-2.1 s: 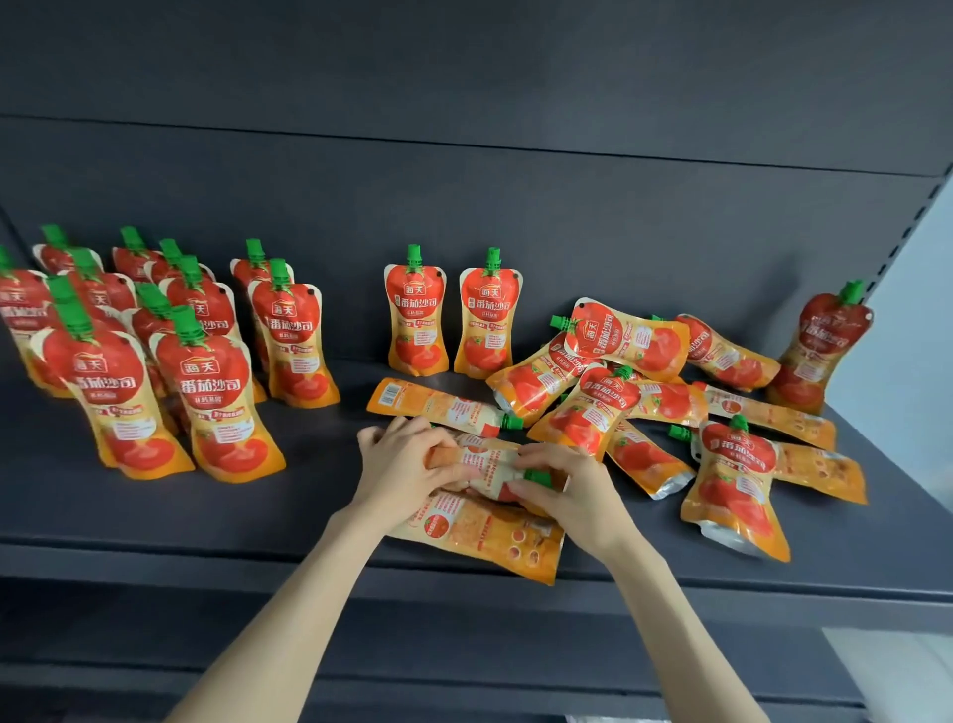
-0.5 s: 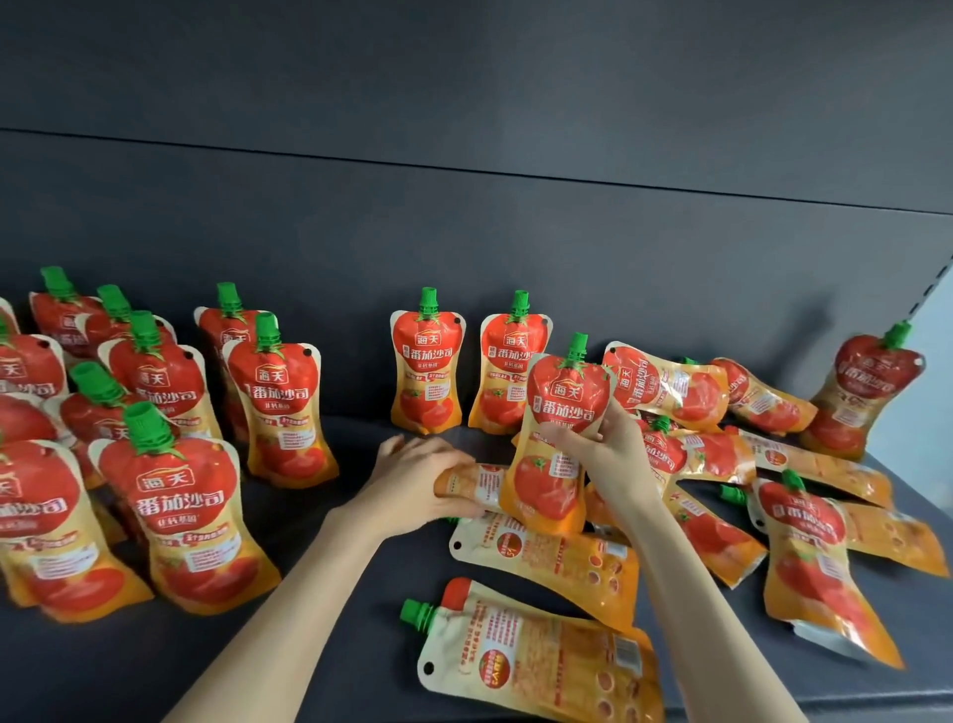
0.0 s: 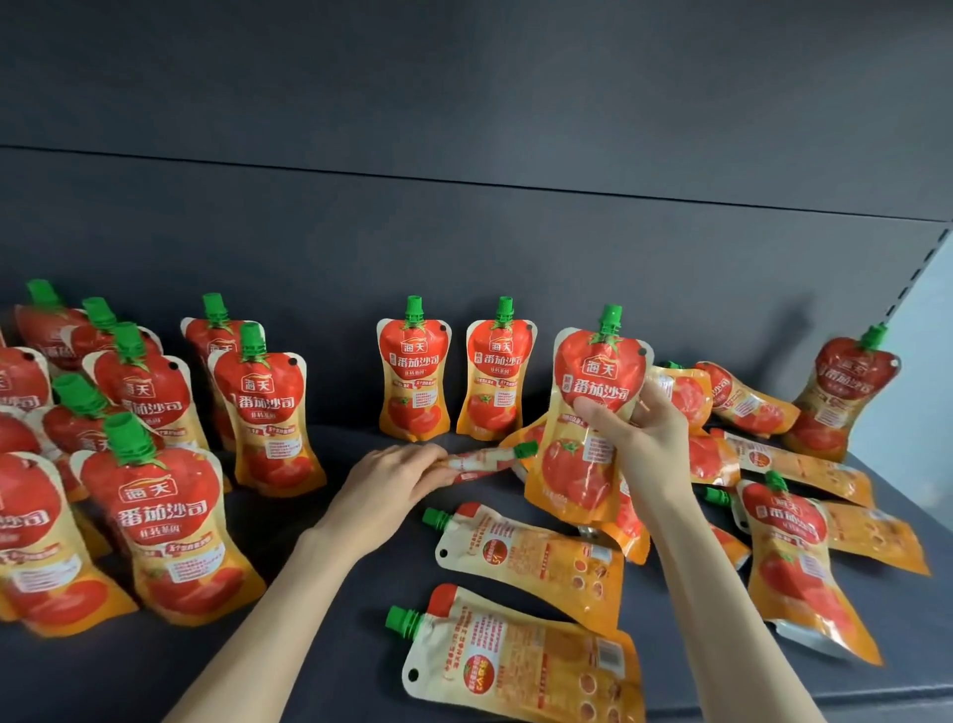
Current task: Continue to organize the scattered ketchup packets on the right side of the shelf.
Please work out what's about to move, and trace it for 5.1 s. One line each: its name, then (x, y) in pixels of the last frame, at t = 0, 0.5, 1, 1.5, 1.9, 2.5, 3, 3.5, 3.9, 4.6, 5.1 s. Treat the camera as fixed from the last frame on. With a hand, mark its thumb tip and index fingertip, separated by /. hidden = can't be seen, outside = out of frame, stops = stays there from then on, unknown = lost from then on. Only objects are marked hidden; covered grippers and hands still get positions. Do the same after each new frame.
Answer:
red ketchup pouch with green cap: (587, 422) (496, 434) (470, 414) (457, 411) (455, 408) (457, 393) stops
red ketchup pouch with green cap: (469, 462) (403, 433) (378, 420) (380, 417) (380, 416) (376, 416) (378, 399) stops
red ketchup pouch with green cap: (521, 660) (521, 660) (521, 660) (521, 660) (521, 660) (521, 660) (521, 660) (498, 656) (514, 671) (425, 567) (366, 520)
red ketchup pouch with green cap: (533, 559) (533, 559) (533, 559) (533, 559) (533, 559) (533, 559) (533, 559) (538, 590) (535, 595) (494, 533) (487, 503)
left hand: (458, 470)/(447, 455) (421, 430)/(405, 409) (394, 430)/(365, 401) (387, 437)/(359, 400) (385, 438)/(355, 393) (385, 457)/(350, 407) (496, 587)/(480, 564) (519, 661)/(388, 621) (541, 666)/(416, 591) (431, 526)/(437, 494) (349, 475)/(370, 431)
right hand: (580, 394)/(596, 369) (488, 413)/(497, 390) (466, 405)/(477, 378) (457, 412)/(476, 379) (456, 411)/(477, 378) (480, 415)/(495, 390) (559, 545)/(556, 518) (576, 643)/(590, 590) (582, 627)/(579, 595) (503, 567)/(497, 530) (459, 509)/(461, 493)

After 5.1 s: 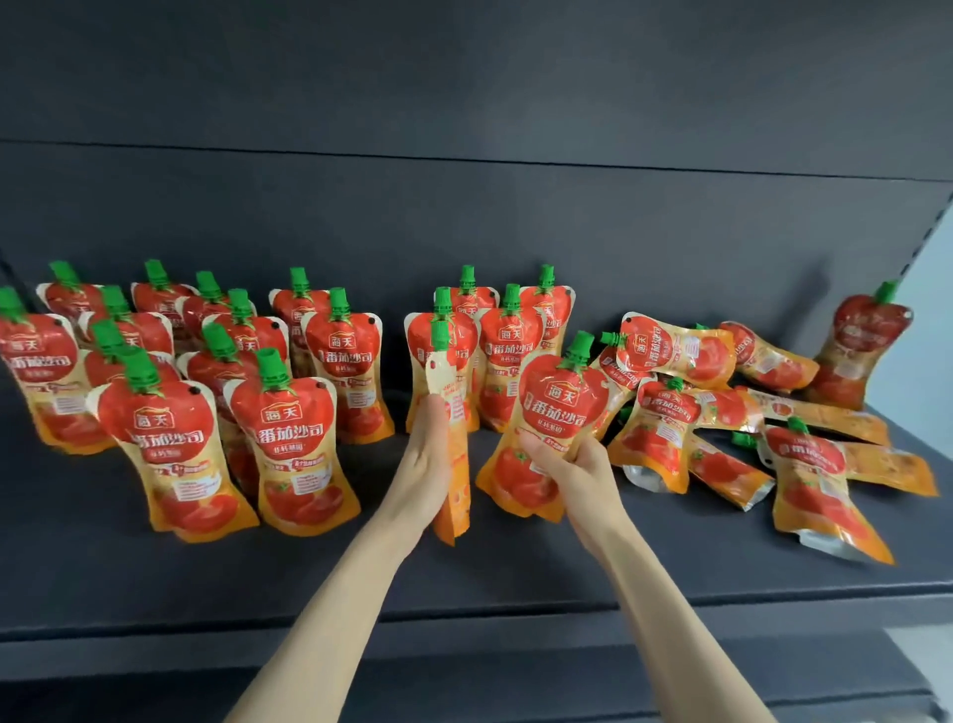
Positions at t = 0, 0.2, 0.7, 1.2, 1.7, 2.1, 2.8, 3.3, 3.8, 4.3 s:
red ketchup pouch with green cap: (447, 444) (458, 435) (427, 412) (427, 405) (424, 405) (424, 406) (420, 391) stops
red ketchup pouch with green cap: (545, 432) (534, 427) (515, 409) (510, 402) (509, 402) (509, 403) (510, 386) stops
red ketchup pouch with green cap: (675, 352) (675, 352) (675, 352) (675, 352) (675, 352) (675, 352) (675, 352) (675, 352) (675, 352) (650, 362)
left hand: (443, 396)/(444, 374) (498, 418)/(451, 375) (467, 430)/(408, 392) (445, 455)/(398, 412) (442, 456)/(394, 415) (443, 456)/(395, 415) (448, 483)/(404, 443) (717, 488)/(722, 484) (700, 355)/(682, 338) (666, 345)/(625, 330)
right hand: (523, 435)/(523, 425) (510, 431)/(514, 414) (506, 430)/(519, 407) (505, 447)/(517, 417) (504, 446)/(518, 421) (503, 445)/(517, 418) (551, 458)/(558, 433) (803, 460)/(791, 459) (779, 357)/(768, 349) (740, 327)/(732, 328)

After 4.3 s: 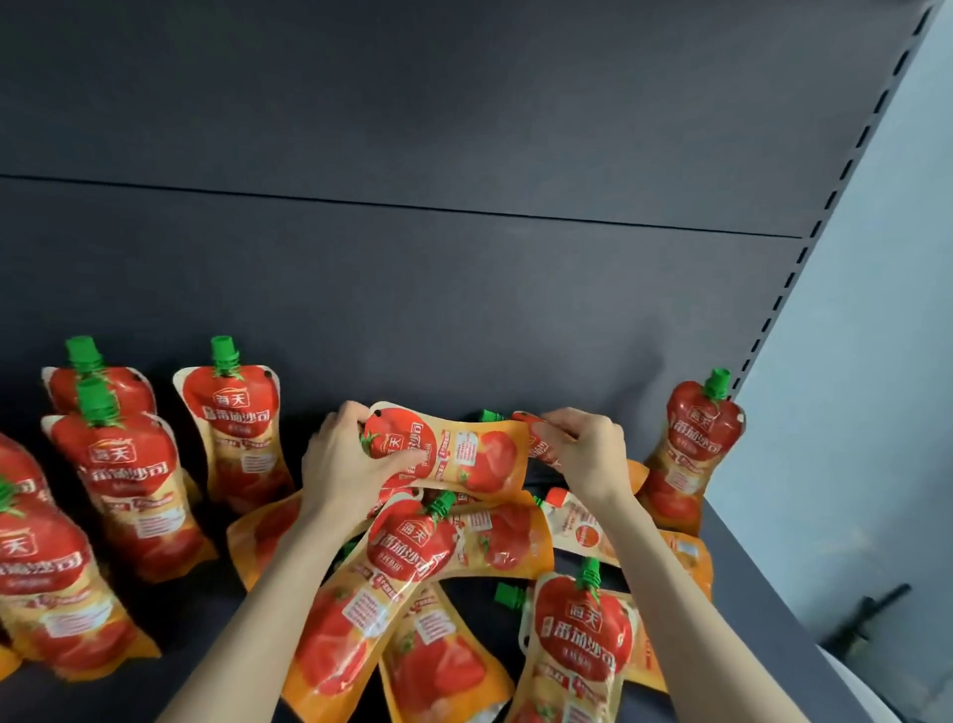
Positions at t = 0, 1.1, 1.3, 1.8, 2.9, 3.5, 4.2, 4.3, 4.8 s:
red ketchup pouch with green cap: (447, 452) (218, 640) outside outside outside outside (8, 716) stops
red ketchup pouch with green cap: (578, 450) (382, 636) outside outside (47, 682) (37, 691) hidden hidden hidden
left hand: (425, 447)/(377, 422) (142, 524)/(138, 493) outside outside outside outside outside outside (409, 487)/(389, 460)
right hand: (539, 418)/(535, 417) (392, 470)/(381, 497) (191, 555)/(181, 581) outside/(20, 653) outside/(64, 693) outside/(88, 689) outside outside (512, 475)/(507, 466)

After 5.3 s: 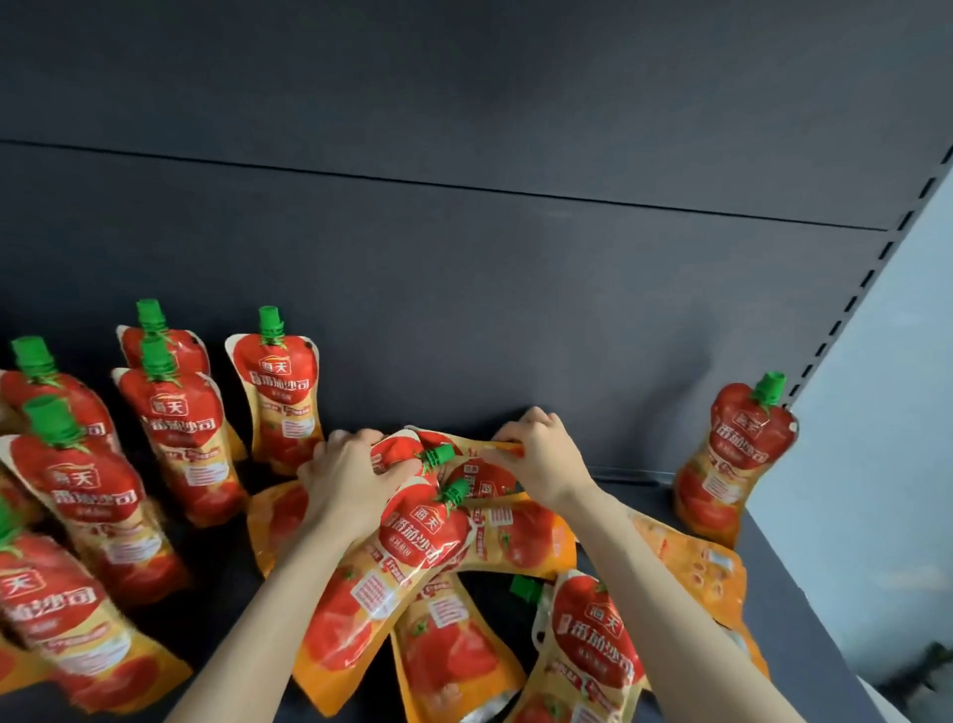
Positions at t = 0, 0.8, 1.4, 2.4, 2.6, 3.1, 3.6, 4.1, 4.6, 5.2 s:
red ketchup pouch with green cap: (340, 495) (442, 401) (437, 384) (455, 402) (463, 408) (455, 414) (452, 416) (454, 415) (447, 405) (447, 405)
red ketchup pouch with green cap: (479, 464) (527, 421) (552, 407) (554, 425) stops
red ketchup pouch with green cap: hidden (446, 501) (446, 501) (446, 501) (446, 501) (446, 501) (446, 501) (446, 501) (446, 501) (414, 530)
red ketchup pouch with green cap: (503, 537) (503, 537) (503, 537) (503, 537) (503, 537) (503, 537) (503, 537) (503, 537) (503, 537) (494, 559)
left hand: (414, 452)/(381, 432) (449, 337)/(437, 346) (452, 387)/(444, 364) (465, 404)/(461, 379) (476, 410)/(469, 384) (465, 420)/(460, 394) (461, 433)/(456, 396) (462, 437)/(453, 400) (437, 451)/(408, 421) (394, 479)/(364, 462)
right hand: (482, 443)/(490, 435) (555, 424)/(549, 430) (555, 424)/(574, 439) (555, 439)/(557, 433) (554, 437)/(555, 427) (548, 449)/(554, 431) (543, 453)/(553, 424) (542, 453)/(553, 431) (562, 466)/(582, 440) (495, 538)/(496, 488)

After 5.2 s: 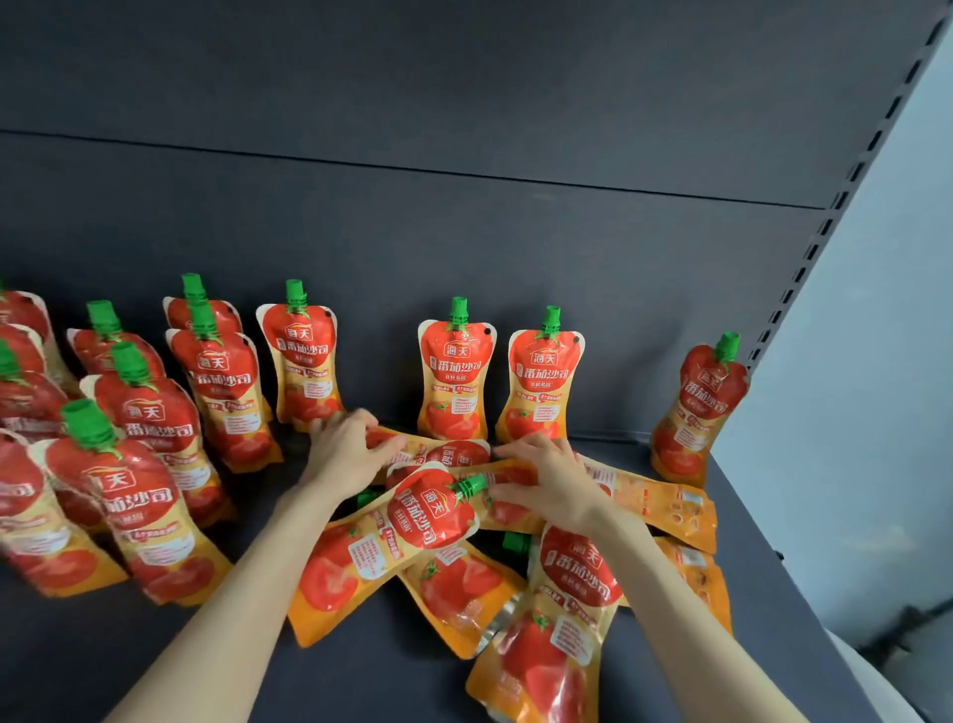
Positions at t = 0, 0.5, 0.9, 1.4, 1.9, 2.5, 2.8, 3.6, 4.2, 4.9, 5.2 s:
red ketchup pouch with green cap: (420, 453) (397, 437) (395, 433) (379, 403) (370, 403) (374, 410) (373, 407) (374, 404) (369, 381) stops
red ketchup pouch with green cap: (488, 498) (469, 469) (470, 472) (508, 430) (473, 402) (469, 418) (468, 418) (464, 416) (478, 396) stops
red ketchup pouch with green cap: (381, 546) (381, 546) (381, 546) (381, 546) (381, 546) (381, 546) (381, 546) (381, 546) (382, 563) (320, 535) (331, 490)
red ketchup pouch with green cap: (459, 589) (459, 589) (459, 589) (459, 589) (459, 589) (459, 589) (459, 589) (459, 589) (461, 597) (433, 544) (442, 486)
left hand: (402, 431)/(375, 419) (391, 444)/(352, 393) (396, 447)/(370, 420) (375, 410)/(351, 389) (405, 437)/(397, 389) (393, 437)/(379, 402) (392, 427)/(374, 397) (390, 427)/(363, 395) (402, 553)/(377, 499) (323, 535)/(309, 511) (332, 487)/(310, 458)
right hand: (488, 479)/(490, 440) (490, 475)/(500, 443) (497, 470)/(498, 444) (533, 448)/(543, 439) (490, 424)/(493, 396) (465, 439)/(486, 415) (463, 433)/(482, 398) (461, 433)/(479, 401) (439, 556)/(455, 506) (427, 561)/(443, 516) (436, 510)/(456, 470)

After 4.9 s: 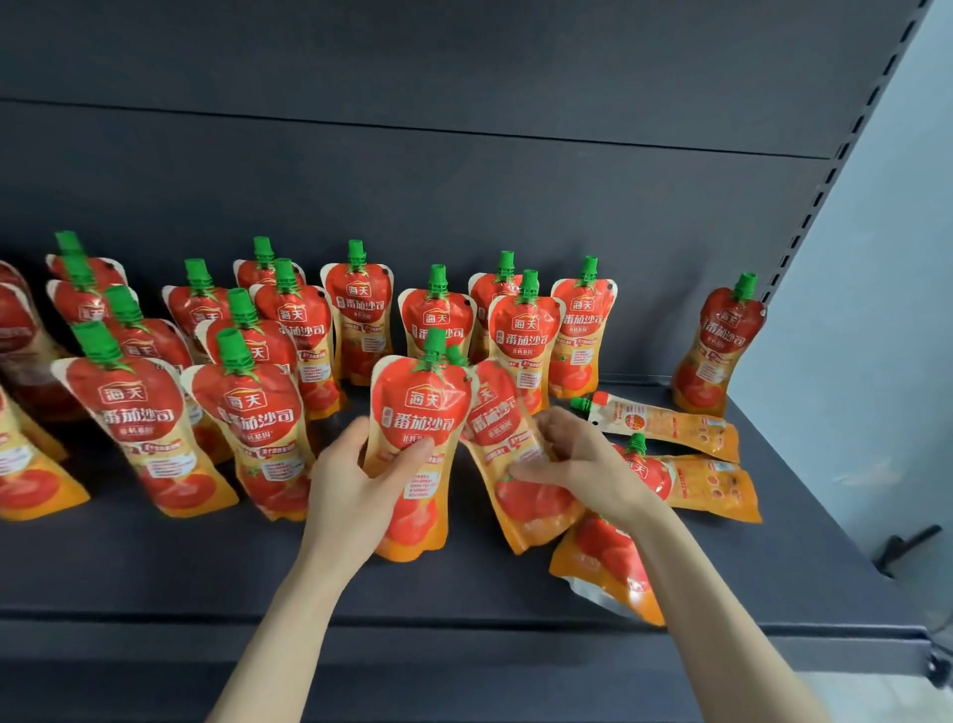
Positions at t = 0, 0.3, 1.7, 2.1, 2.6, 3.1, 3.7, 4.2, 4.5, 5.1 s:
red ketchup pouch with green cap: (414, 452) (416, 416) (417, 374) stops
red ketchup pouch with green cap: (511, 455) (514, 408) (511, 373) stops
red ketchup pouch with green cap: (614, 544) (614, 544) (614, 544) (601, 518) (603, 551) (601, 574) (440, 491) (394, 478) (409, 477) (418, 440)
red ketchup pouch with green cap: (695, 486) (695, 486) (695, 486) (686, 481) (700, 523) (718, 561) (529, 512) (464, 508) (467, 510) (532, 448)
left hand: (432, 439)/(411, 426) (427, 407)/(405, 385) (448, 444)/(419, 407) (643, 508)/(593, 478) (674, 575)/(624, 562) (681, 617)/(639, 591) (464, 530)/(439, 491) (388, 513)/(374, 480) (405, 511)/(390, 474) (413, 459)/(401, 429)
right hand: (509, 467)/(516, 434) (510, 428)/(524, 395) (568, 411)/(571, 393) (691, 473)/(681, 449) (710, 531)/(703, 502) (727, 592)/(723, 533) (515, 507)/(509, 480) (487, 478)/(431, 464) (471, 482)/(439, 458) (501, 443)/(543, 413)

